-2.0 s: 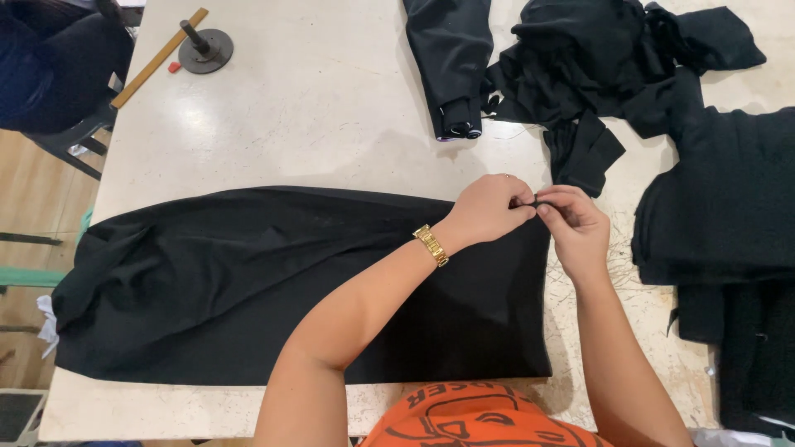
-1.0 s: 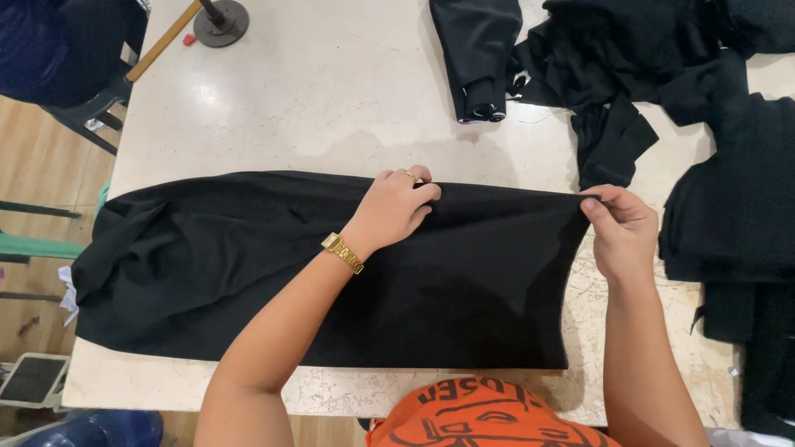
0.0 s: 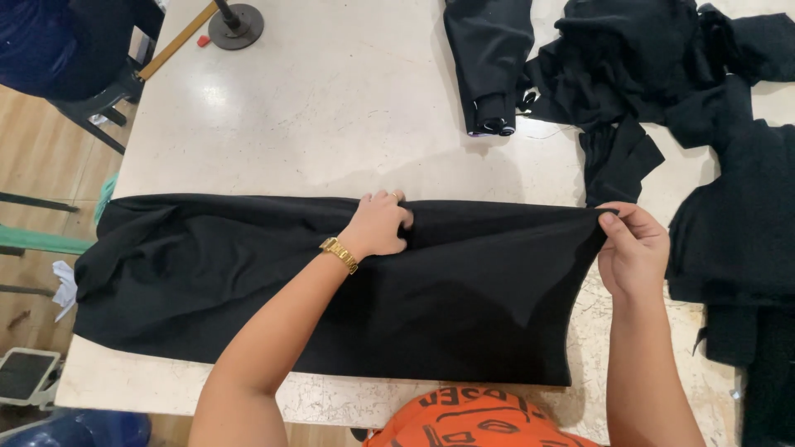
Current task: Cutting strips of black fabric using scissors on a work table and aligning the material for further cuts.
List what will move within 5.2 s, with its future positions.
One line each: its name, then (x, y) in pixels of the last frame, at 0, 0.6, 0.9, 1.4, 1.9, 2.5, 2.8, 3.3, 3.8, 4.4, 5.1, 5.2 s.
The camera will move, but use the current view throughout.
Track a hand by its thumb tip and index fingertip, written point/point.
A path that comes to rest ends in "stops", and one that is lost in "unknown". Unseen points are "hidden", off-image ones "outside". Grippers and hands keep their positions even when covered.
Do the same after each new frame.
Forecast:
left hand: (401, 240)/(403, 233) (399, 229)/(396, 213) (357, 227)/(372, 223) (320, 234)/(318, 215) (314, 240)/(319, 221) (455, 409)/(489, 323) (488, 395)/(513, 353) (311, 242)/(308, 232) (314, 254)/(305, 244) (302, 245)/(299, 252) (294, 257)/(288, 256) (285, 249)/(279, 250)
right hand: (604, 215)/(606, 210) (610, 207)/(612, 203) (618, 202)/(620, 201) (623, 195)/(625, 192) (622, 196)/(624, 194) (625, 200)/(629, 200) (625, 202)/(630, 202) (619, 194)/(621, 193) (614, 191)/(619, 193) stops

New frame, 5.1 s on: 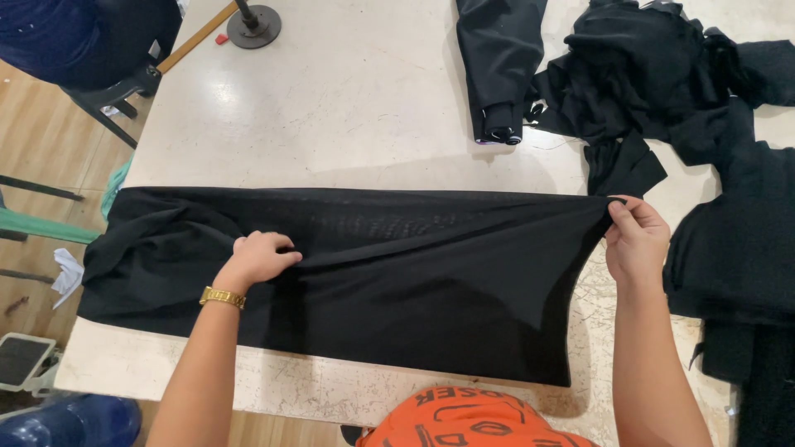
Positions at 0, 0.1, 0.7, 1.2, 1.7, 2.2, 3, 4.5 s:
left hand: (300, 253)/(294, 252) (292, 245)/(286, 245) (291, 243)/(290, 238) (279, 198)/(280, 195) (273, 203)/(277, 209) (296, 224)/(303, 229) (291, 247)/(287, 252) (267, 233)/(268, 242)

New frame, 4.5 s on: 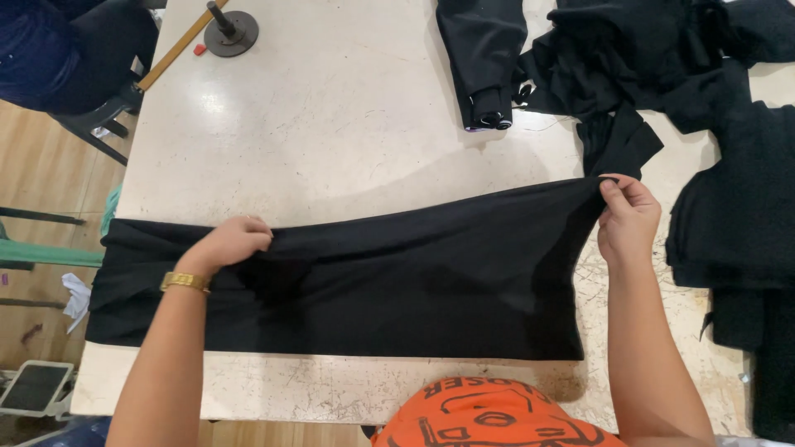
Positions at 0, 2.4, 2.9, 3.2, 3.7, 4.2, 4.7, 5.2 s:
long black fabric piece: (348, 286) (376, 195) (382, 199) (369, 167) (343, 257) (347, 236) (348, 227) (344, 229)
left hand: (266, 242)/(268, 251) (172, 225)/(167, 232) (78, 160)/(83, 160) unknown

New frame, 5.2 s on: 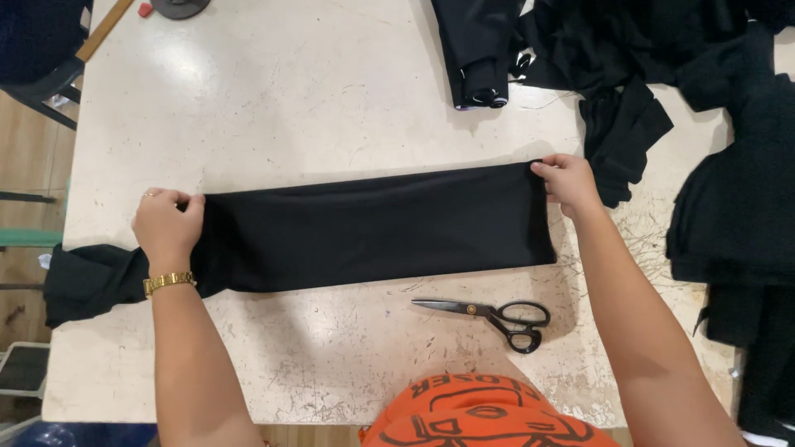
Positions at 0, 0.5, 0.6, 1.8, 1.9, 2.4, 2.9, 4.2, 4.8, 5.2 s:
black tailor's scissors: (481, 310) (481, 310) (481, 310) (517, 331) (521, 335) (594, 387) (548, 339) (561, 317) (559, 316) (551, 289)
left hand: (198, 195)/(193, 207) (201, 194)/(200, 202) (206, 198)/(202, 203) (422, 236)/(407, 198) (421, 235)/(405, 198) (422, 235)/(402, 196) (421, 240)/(397, 200) (435, 237)/(412, 199) stops
right hand: (534, 165)/(541, 165) (536, 163)/(541, 162) (535, 163)/(540, 163) (526, 345)/(523, 330) (522, 353)/(523, 346) (546, 400)/(557, 404) (520, 360)/(525, 370) (541, 333)/(549, 351) (538, 333)/(550, 354) (538, 303)/(546, 328)

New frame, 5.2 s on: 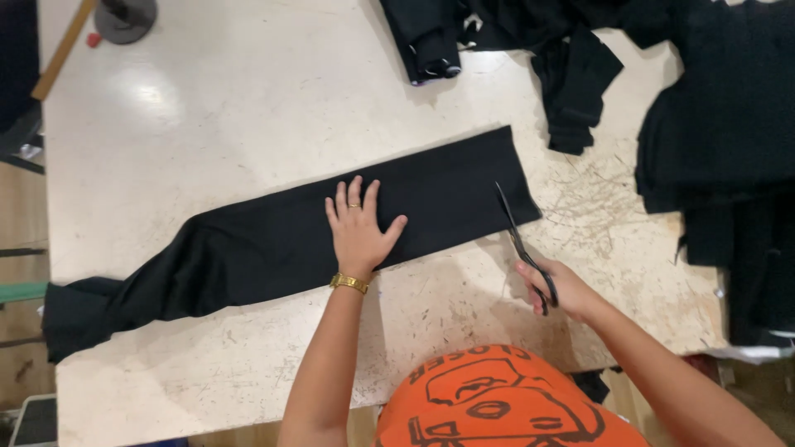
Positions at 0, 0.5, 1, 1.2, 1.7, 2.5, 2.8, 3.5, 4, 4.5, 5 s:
black tailor's scissors: (519, 246) (514, 234) (513, 231) (510, 224) (507, 215) (498, 187) (499, 186) (510, 219) (529, 262) (521, 262) (518, 263)
left hand: (405, 219)/(376, 183) (405, 218)/(375, 182) (404, 218)/(375, 184) (404, 219)/(375, 184) (404, 218)/(375, 184) (404, 219)/(375, 185) (404, 219)/(375, 184) (395, 202)/(365, 170) stops
right hand: (516, 264)/(527, 288) (508, 253)/(521, 277) (504, 247)/(516, 267) (500, 237)/(513, 263) (495, 227)/(509, 247) (491, 205)/(505, 224) (490, 202)/(505, 225) (507, 244)/(521, 253) (520, 287)/(522, 298) stops

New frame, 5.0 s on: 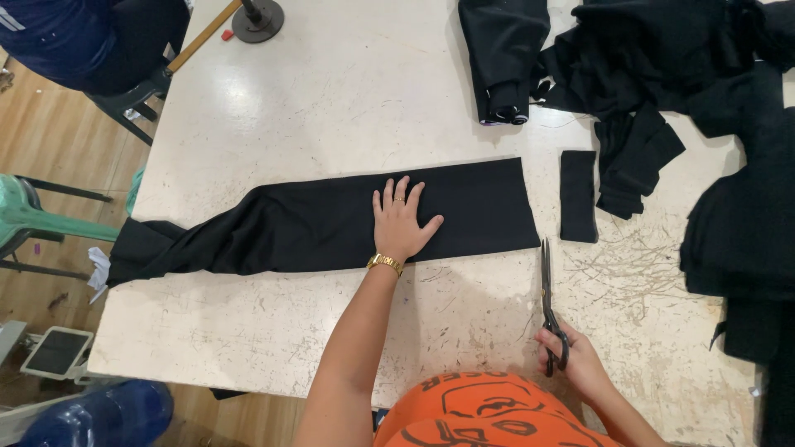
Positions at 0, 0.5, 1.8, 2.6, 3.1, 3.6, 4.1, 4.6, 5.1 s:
black tailor's scissors: (547, 303) (542, 308) (524, 301) (523, 299) (517, 298) (520, 299) (516, 277) (513, 274) (515, 271)
right hand: (541, 329)/(541, 340) (539, 330)/(535, 343) (525, 324)/(524, 340) (521, 318)/(528, 341) (513, 317)/(517, 337) (512, 315)/(522, 336) (511, 297)/(520, 322) (504, 294)/(514, 315) (503, 296)/(511, 310)

